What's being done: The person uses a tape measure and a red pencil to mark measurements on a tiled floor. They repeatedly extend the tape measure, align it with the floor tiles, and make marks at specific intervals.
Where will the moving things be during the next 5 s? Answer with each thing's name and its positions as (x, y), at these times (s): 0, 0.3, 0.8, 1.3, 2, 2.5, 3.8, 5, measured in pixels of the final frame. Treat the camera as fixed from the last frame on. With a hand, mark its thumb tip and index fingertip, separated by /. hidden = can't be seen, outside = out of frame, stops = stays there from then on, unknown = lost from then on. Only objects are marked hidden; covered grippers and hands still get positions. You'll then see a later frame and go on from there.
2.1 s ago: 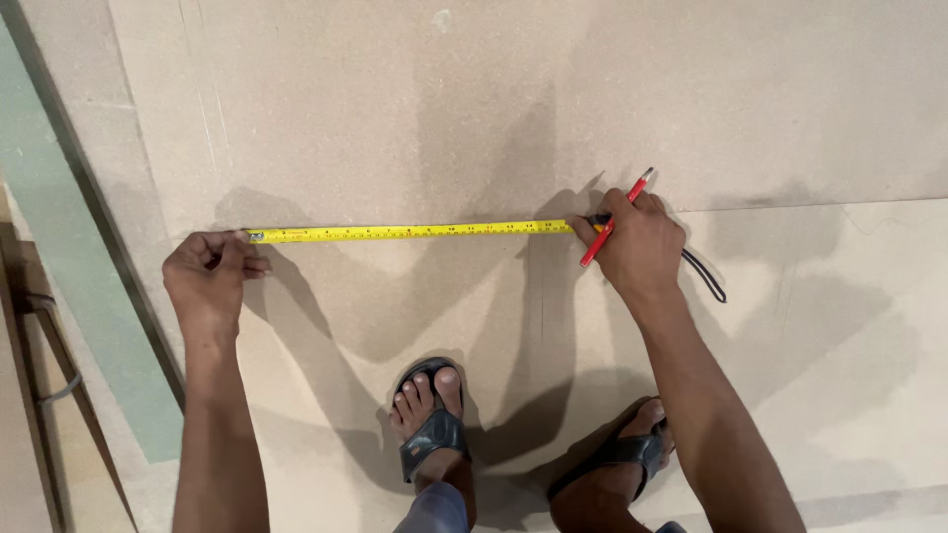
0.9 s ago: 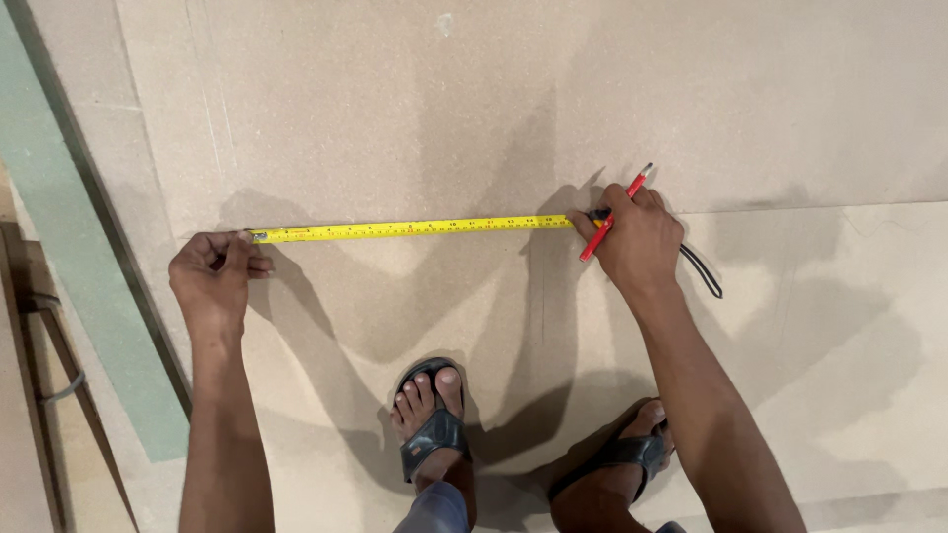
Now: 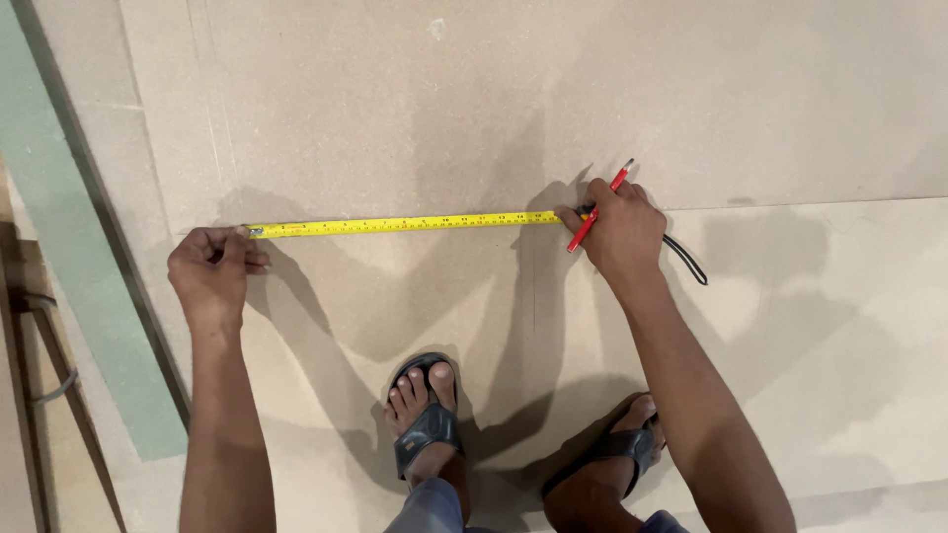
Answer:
yellow and black tape measure: (585, 215) (585, 213) (588, 216) (586, 219) (378, 287) (349, 317) (42, 272) (17, 282)
red pencil: (600, 206) (600, 205) (603, 209) (602, 213) (412, 282) (403, 289) (421, 231) (499, 212)
left hand: (238, 230)/(242, 236) (241, 232)/(244, 239) (249, 224)/(255, 231) (239, 224)/(242, 226) (376, 304)/(358, 261) (369, 313)/(365, 286) (111, 249)/(102, 236) (139, 256)/(127, 236)
right hand: (558, 214)/(594, 207) (560, 214)/(595, 207) (562, 216)/(598, 212) (557, 220)/(587, 208) (379, 256)/(374, 257) (369, 295)/(360, 275) (399, 224)/(389, 216) (483, 210)/(475, 200)

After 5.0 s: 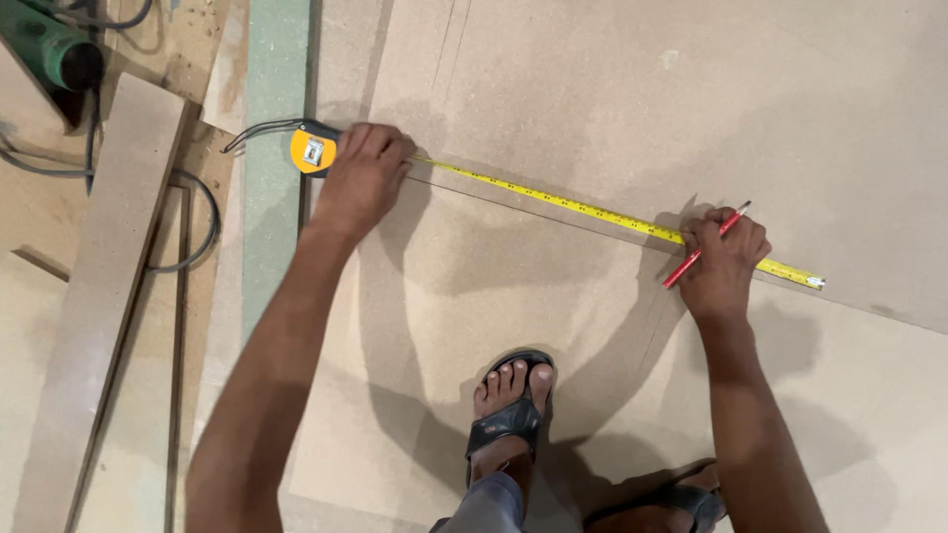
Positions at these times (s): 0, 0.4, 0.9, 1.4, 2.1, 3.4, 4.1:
yellow and black tape measure: (314, 150) (313, 148) (299, 152) (294, 152) (292, 150) (312, 144) (316, 156)
red pencil: (707, 246) (753, 261) (719, 261) (577, 211) (620, 221) (640, 223) (638, 221)
left hand: (405, 166)/(408, 146) (399, 159)/(402, 149) (407, 159)/(410, 153) (389, 154)/(395, 147) (389, 152)/(392, 146) (408, 153)/(413, 139) (406, 167)/(411, 147)
right hand: (688, 239)/(687, 228) (734, 254)/(732, 250) (693, 250)/(701, 229) (561, 210)/(557, 198) (605, 213)/(604, 203) (620, 208)/(624, 199) (621, 208)/(618, 198)

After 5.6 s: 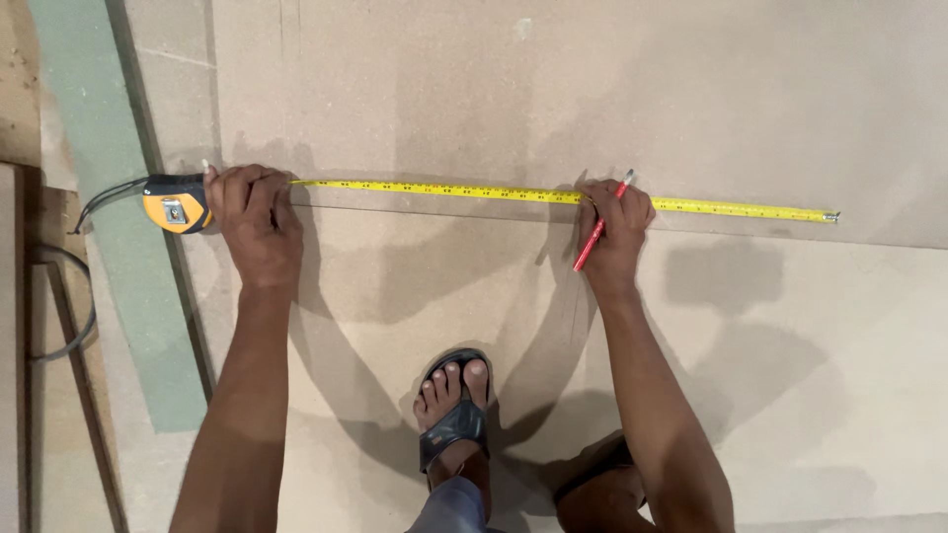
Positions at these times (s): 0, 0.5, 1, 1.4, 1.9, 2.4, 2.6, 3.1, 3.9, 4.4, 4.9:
yellow and black tape measure: (176, 204) (166, 205) (160, 213) (153, 202) (161, 202) (161, 192) (165, 192) (194, 192) (204, 189) stops
red pencil: (603, 222) (601, 229) (558, 248) (470, 277) (540, 233) (587, 247) (605, 236) (625, 223) (614, 216) stops
left hand: (283, 191)/(287, 181) (278, 190)/(282, 179) (275, 195)/(278, 183) (268, 194)/(273, 183) stops
right hand: (585, 205)/(586, 189) (585, 213)/(585, 201) (545, 219)/(535, 200) (463, 262)/(464, 238) (518, 226)/(515, 210) (569, 239)/(565, 216) (580, 228)/(578, 211) (611, 203)/(610, 184) (600, 202)/(603, 186) stops

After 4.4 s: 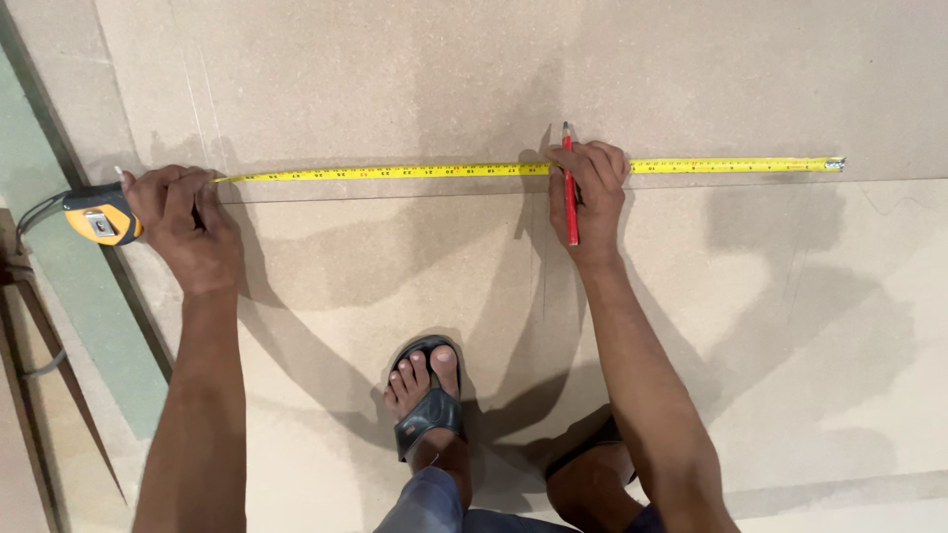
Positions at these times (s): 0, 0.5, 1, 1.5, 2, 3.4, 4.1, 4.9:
yellow and black tape measure: (101, 216) (103, 219) (101, 221) (98, 221) (100, 223) (79, 224) (99, 236) (94, 238)
left hand: (204, 191)/(213, 186) (204, 195)/(213, 189) (203, 195)/(212, 189) (207, 195)/(215, 186) (209, 196)/(217, 187) (200, 193)/(199, 181) (200, 209)/(193, 196) (201, 207)/(195, 196)
right hand: (554, 170)/(551, 153) (554, 170)/(550, 151) (551, 167)/(546, 150) (553, 170)/(546, 153) (553, 171)/(542, 159) (549, 175)/(536, 161) (545, 179)/(530, 165) (544, 180)/(529, 167)

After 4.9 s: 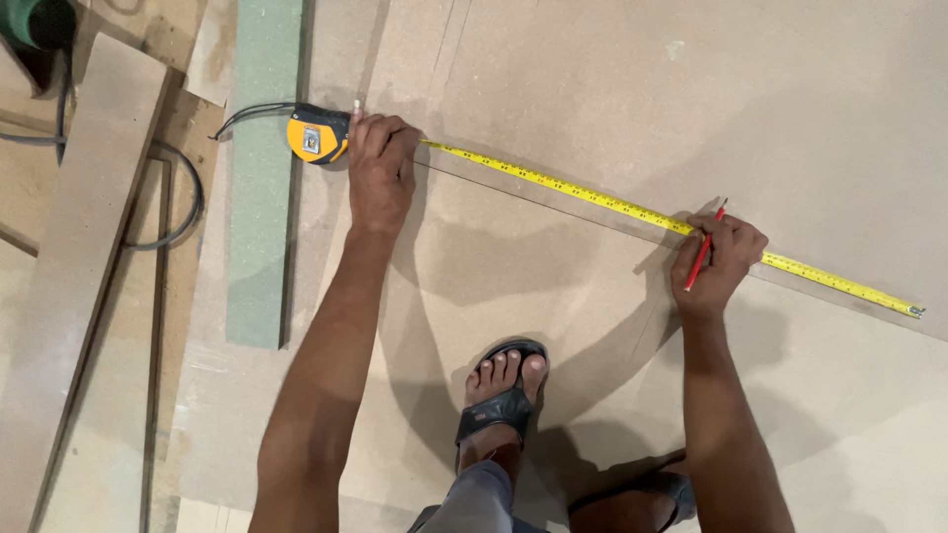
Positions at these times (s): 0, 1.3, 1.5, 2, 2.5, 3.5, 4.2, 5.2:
yellow and black tape measure: (317, 135) (332, 129) (336, 128) (359, 121) (389, 115) (405, 116) (393, 114) (375, 116)
red pencil: (705, 246) (703, 247) (702, 246) (710, 236) (717, 236) (737, 248) (721, 233) (737, 244)
left hand: (410, 145)/(417, 135) (420, 137)/(426, 130) (420, 135)/(426, 127) (599, 201)/(620, 179) (618, 195)/(632, 185) (612, 195)/(627, 183) stops
right hand: (699, 237)/(692, 222) (696, 235)/(692, 223) (694, 233)/(692, 222) (701, 228)/(698, 211) (707, 225)/(707, 210) (734, 245)/(748, 210) (713, 221)/(724, 203) (700, 231)/(703, 220)

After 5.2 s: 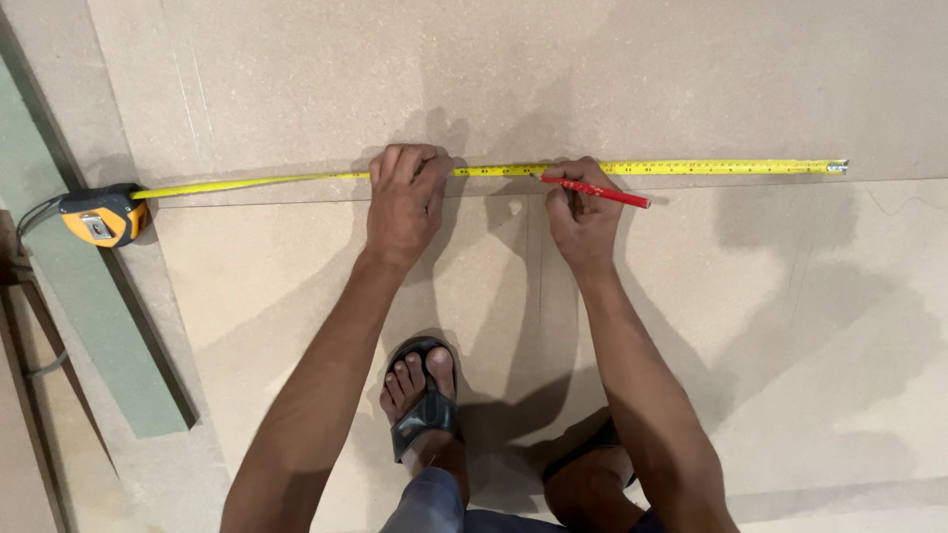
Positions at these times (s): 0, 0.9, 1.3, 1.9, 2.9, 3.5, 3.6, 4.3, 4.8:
yellow and black tape measure: (102, 218) (99, 215) (150, 237) (183, 195) (149, 224) (150, 222) (149, 222) (88, 239) (122, 187)
red pencil: (595, 191) (590, 184) (604, 178) (293, 210) (256, 215) (256, 215) (254, 215) (490, 184) (611, 165)
left hand: (442, 184)/(452, 163) (443, 185)/(454, 167) (453, 193)/(466, 172) (472, 178)/(467, 152) (458, 175)/(462, 163) (466, 172)/(469, 158) (468, 171)/(471, 158) (433, 175)/(439, 155) (468, 149)/(479, 130)
right hand: (556, 187)/(549, 177) (559, 187)/(553, 181) (568, 184)/(560, 178) (277, 219)/(250, 198) (240, 212)/(224, 211) (235, 211)/(224, 207) (234, 211)/(223, 207) (468, 161)/(461, 127) (575, 164)/(570, 149)

